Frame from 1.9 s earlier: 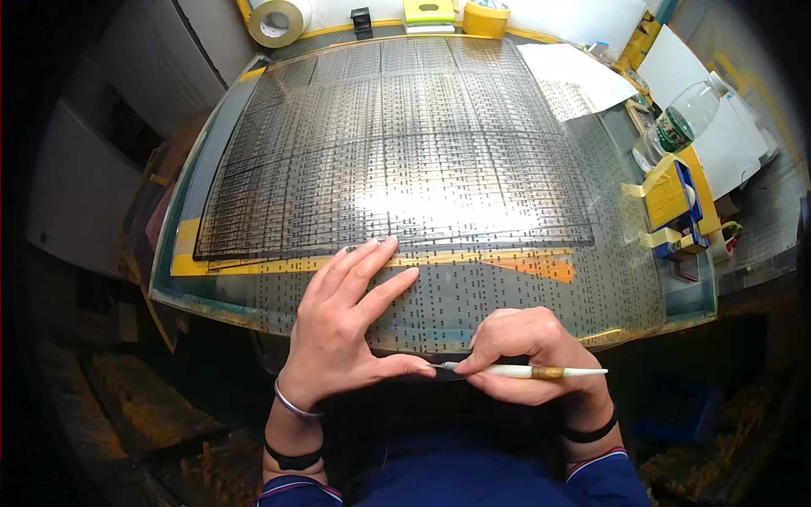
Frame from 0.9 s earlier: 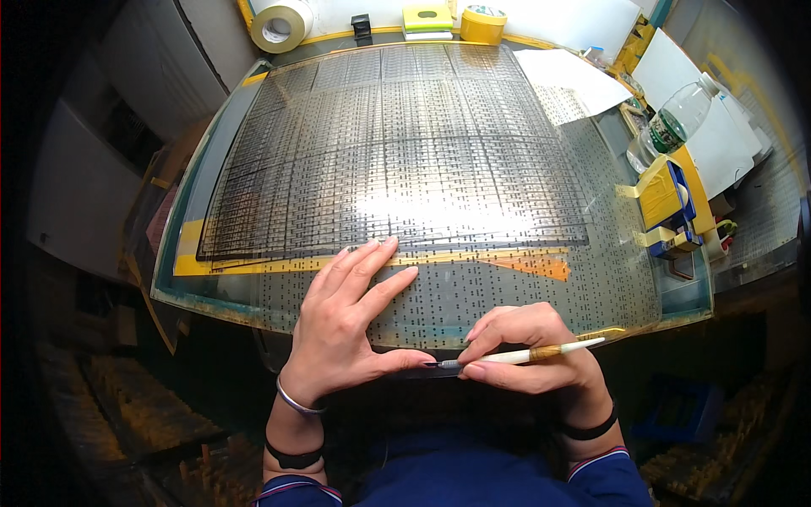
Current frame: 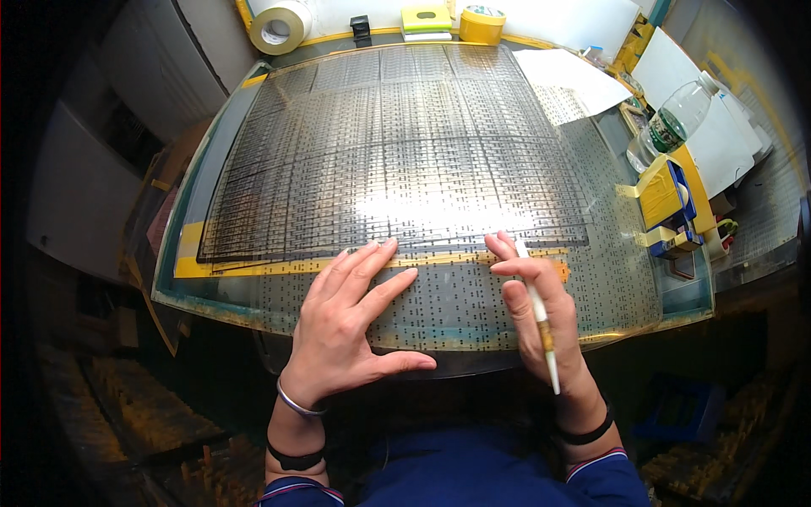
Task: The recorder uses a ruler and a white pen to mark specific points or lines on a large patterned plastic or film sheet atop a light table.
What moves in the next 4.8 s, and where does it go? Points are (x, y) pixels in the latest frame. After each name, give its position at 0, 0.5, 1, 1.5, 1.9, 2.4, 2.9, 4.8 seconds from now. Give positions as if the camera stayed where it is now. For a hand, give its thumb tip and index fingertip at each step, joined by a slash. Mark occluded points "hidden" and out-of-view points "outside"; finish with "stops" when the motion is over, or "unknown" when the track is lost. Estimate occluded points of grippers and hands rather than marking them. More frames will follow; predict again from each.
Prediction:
white pen-shaped craft knife: (539, 313) (553, 321) (550, 318) (533, 319) (524, 326) (526, 316) (526, 316) (526, 330)
right hand: (498, 285)/(493, 268) (499, 301)/(487, 322) (518, 299)/(484, 266) (481, 301)/(475, 285) (477, 315)/(466, 299) (474, 308)/(467, 296) (476, 301)/(471, 286) (470, 330)/(468, 321)

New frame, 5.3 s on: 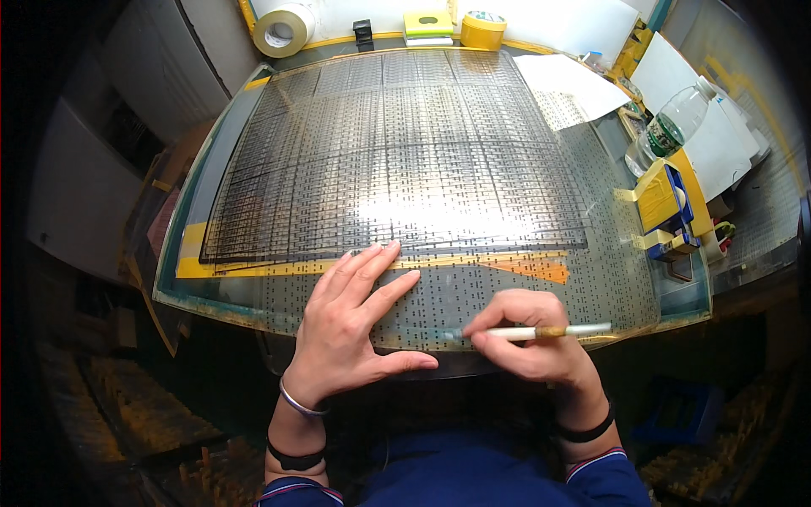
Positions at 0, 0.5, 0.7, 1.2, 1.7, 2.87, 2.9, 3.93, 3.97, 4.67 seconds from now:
white pen-shaped craft knife: (528, 333) (521, 316) (532, 327) (532, 330) (549, 306) (560, 289) (559, 288) (571, 272) stops
transparent film sheet with black dot pattern: (435, 193) (435, 193) (435, 193) (436, 194) (437, 195) (451, 186) (450, 186) (424, 180) (423, 180) (412, 182)
right hand: (478, 332)/(470, 325) (476, 304)/(475, 285) (477, 328)/(473, 320) (477, 336)/(476, 334) (517, 278)/(506, 256) (529, 279)/(541, 259) (528, 279)/(540, 259) (538, 263)/(549, 246) stops

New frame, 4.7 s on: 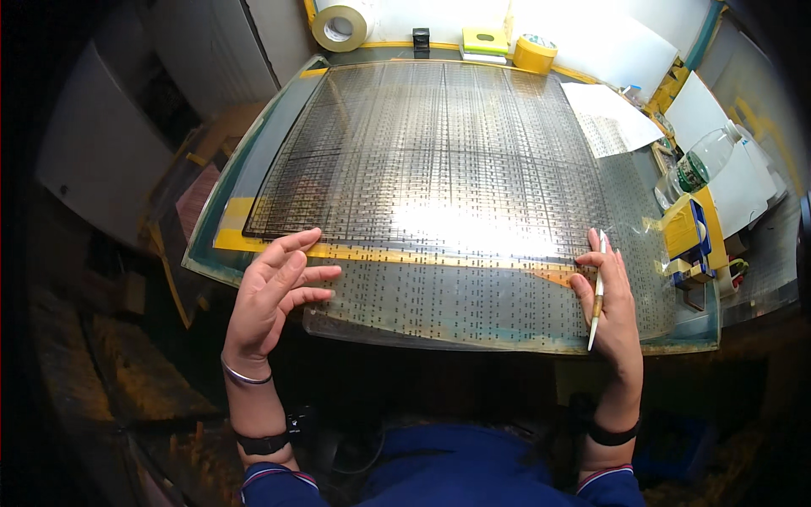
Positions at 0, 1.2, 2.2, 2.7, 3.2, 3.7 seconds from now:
white pen-shaped craft knife: (599, 286) (611, 322) (523, 316) (522, 315) (516, 315) (515, 318)
transparent film sheet with black dot pattern: (471, 188) (467, 188) (455, 200) stops
left hand: (298, 249)/(314, 232) (411, 324)/(403, 263) (381, 299)/(383, 273) stops
right hand: (572, 278)/(582, 264) (590, 291)/(566, 269) (467, 310)/(467, 303) (465, 306)/(466, 300) (462, 307)/(463, 302) (459, 313)/(460, 304)

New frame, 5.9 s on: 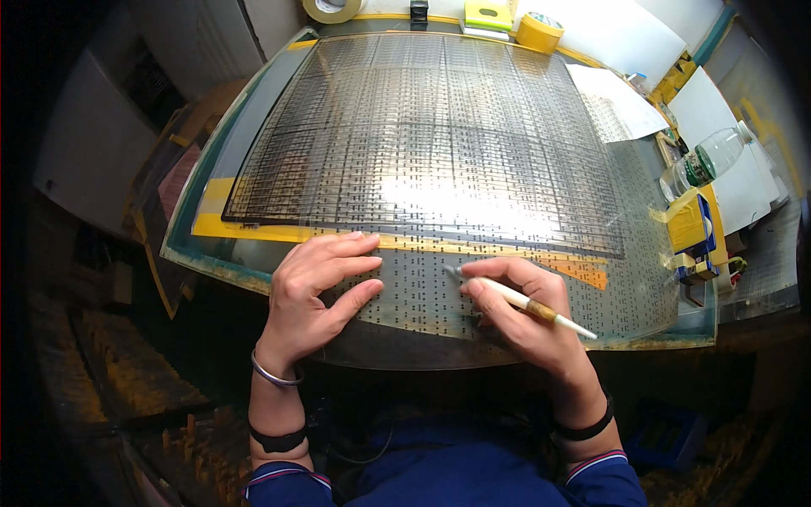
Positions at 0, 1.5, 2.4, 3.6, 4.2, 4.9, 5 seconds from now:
white pen-shaped craft knife: (522, 302) (546, 403) (616, 308) (658, 289) (669, 313) stops
transparent film sheet with black dot pattern: hidden (476, 180) (505, 176) (483, 137) (514, 109) (482, 100) (482, 98)
right hand: (472, 287)/(465, 272) (497, 418)/(473, 411) (592, 295)/(604, 278) (638, 262)/(646, 256) (648, 290)/(638, 274) (645, 278)/(641, 272) (645, 279)/(642, 272)

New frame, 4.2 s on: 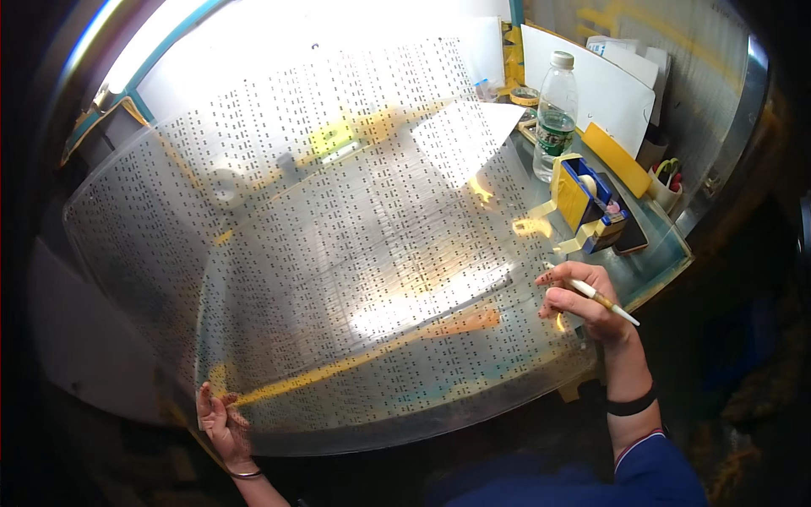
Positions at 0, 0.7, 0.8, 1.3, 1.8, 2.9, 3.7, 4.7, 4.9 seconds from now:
white pen-shaped craft knife: (592, 294) (592, 291) (593, 290) (595, 289) (626, 271) (614, 280) (622, 273) stops
transparent film sheet with black dot pattern: (348, 234) (322, 245) (321, 245) (323, 253) (312, 244) (370, 214) (365, 233) stops
left hand: (209, 399)/(202, 380) (212, 396)/(207, 376) (213, 396)/(207, 377) (213, 396)/(208, 377) (222, 392)/(218, 372) (272, 373)/(262, 351) (266, 370)/(273, 356) stops
right hand: (551, 292)/(538, 283) (549, 280)/(546, 275) (551, 280)/(549, 274) (554, 280)/(551, 270) (647, 246)/(596, 222) (590, 257)/(587, 229) (601, 250)/(599, 223) stops

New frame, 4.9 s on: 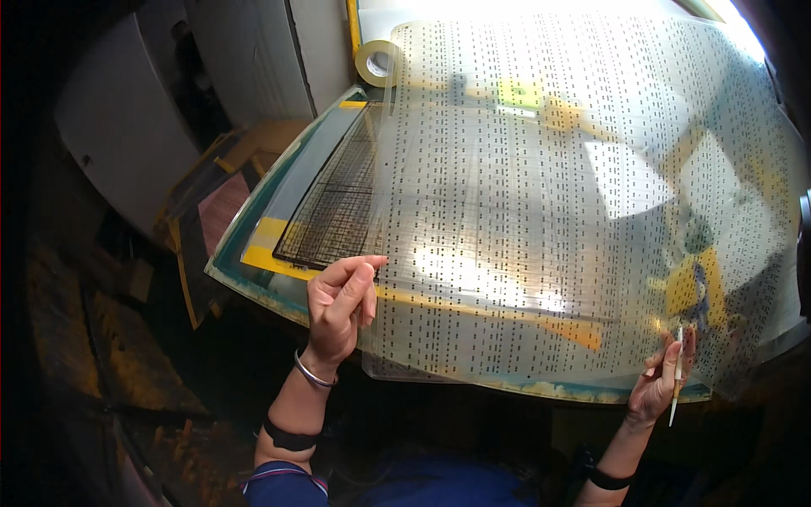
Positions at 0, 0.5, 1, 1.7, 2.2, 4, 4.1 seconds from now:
transparent film sheet with black dot pattern: (558, 203) (559, 200) (559, 201) (554, 225) (552, 223) (555, 200) (537, 230)
left hand: (364, 265)/(384, 259) (367, 269)/(385, 263) (398, 292)/(402, 264) (373, 274)/(380, 314) (370, 271)/(376, 317) (352, 277)/(335, 231) (362, 306)/(342, 244)

